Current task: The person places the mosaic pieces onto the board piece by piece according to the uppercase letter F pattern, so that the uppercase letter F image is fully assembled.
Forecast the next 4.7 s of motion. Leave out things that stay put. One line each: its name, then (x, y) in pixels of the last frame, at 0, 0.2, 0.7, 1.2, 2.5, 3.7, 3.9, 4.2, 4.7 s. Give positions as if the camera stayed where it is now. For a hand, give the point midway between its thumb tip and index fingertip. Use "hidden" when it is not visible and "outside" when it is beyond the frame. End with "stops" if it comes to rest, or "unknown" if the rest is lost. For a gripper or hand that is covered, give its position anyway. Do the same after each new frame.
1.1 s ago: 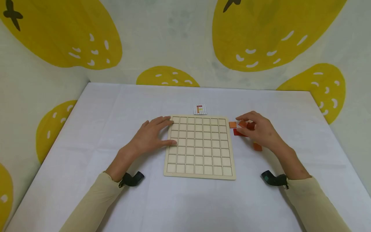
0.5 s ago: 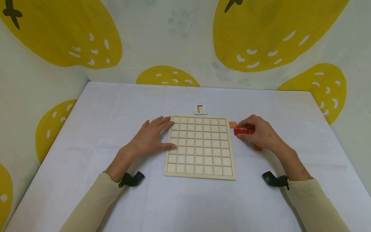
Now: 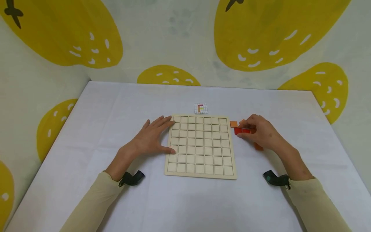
red square tile: (238, 131) (237, 130) (234, 126) (225, 123) (206, 121) (194, 125) stops
right hand: (244, 133) (243, 133) (240, 128) (230, 125) (209, 124) (197, 126) stops

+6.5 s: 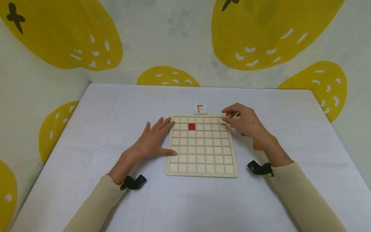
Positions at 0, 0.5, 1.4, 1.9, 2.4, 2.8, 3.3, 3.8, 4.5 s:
red square tile: (251, 125) (251, 125) (251, 125) (251, 125) (251, 125) (246, 124) (247, 123) (244, 119) (232, 117)
right hand: (227, 116) (238, 118) (251, 120) (255, 121) (256, 123) (253, 126) (252, 125) (249, 121) (237, 119)

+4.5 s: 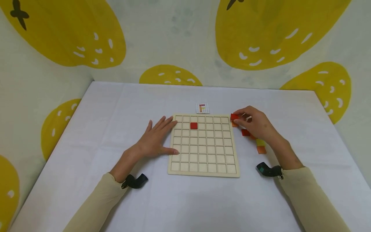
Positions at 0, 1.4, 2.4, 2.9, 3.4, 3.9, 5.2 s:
red square tile: (234, 117) (211, 121) (200, 125) stops
right hand: (239, 118) (215, 123) (204, 127) (205, 127) (206, 126) (213, 125) (231, 123)

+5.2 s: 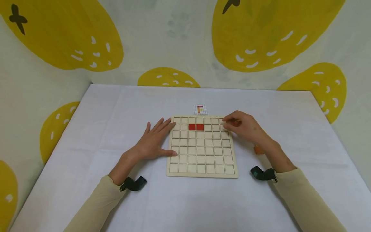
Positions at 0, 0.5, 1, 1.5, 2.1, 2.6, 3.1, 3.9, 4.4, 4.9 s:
red square tile: (243, 134) (243, 134) (243, 134) (243, 134) (243, 133) (242, 130) (240, 123) (223, 123) (217, 125) (212, 126)
right hand: (228, 124) (233, 125) (239, 126) (244, 129) (247, 134) (245, 132) (243, 126) (226, 125) (220, 127) (214, 128)

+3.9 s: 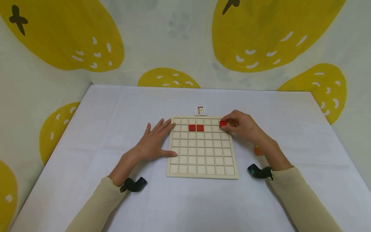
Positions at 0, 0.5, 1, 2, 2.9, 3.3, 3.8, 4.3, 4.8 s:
red square tile: (223, 124) (217, 125) (212, 126) (208, 128) stops
right hand: (226, 126) (220, 127) (214, 128) (211, 129) (224, 124) (231, 123) (237, 123) (243, 124) (242, 123)

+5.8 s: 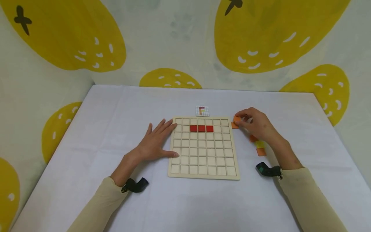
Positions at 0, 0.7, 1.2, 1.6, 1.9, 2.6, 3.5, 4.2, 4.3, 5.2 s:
orange square tile: (237, 120) (223, 121) (219, 122) (214, 122) (212, 122) (204, 127) (197, 129) (195, 134) stops
right hand: (240, 121) (226, 122) (221, 123) (217, 123) (214, 123) (206, 129) (199, 131) (197, 136) stops

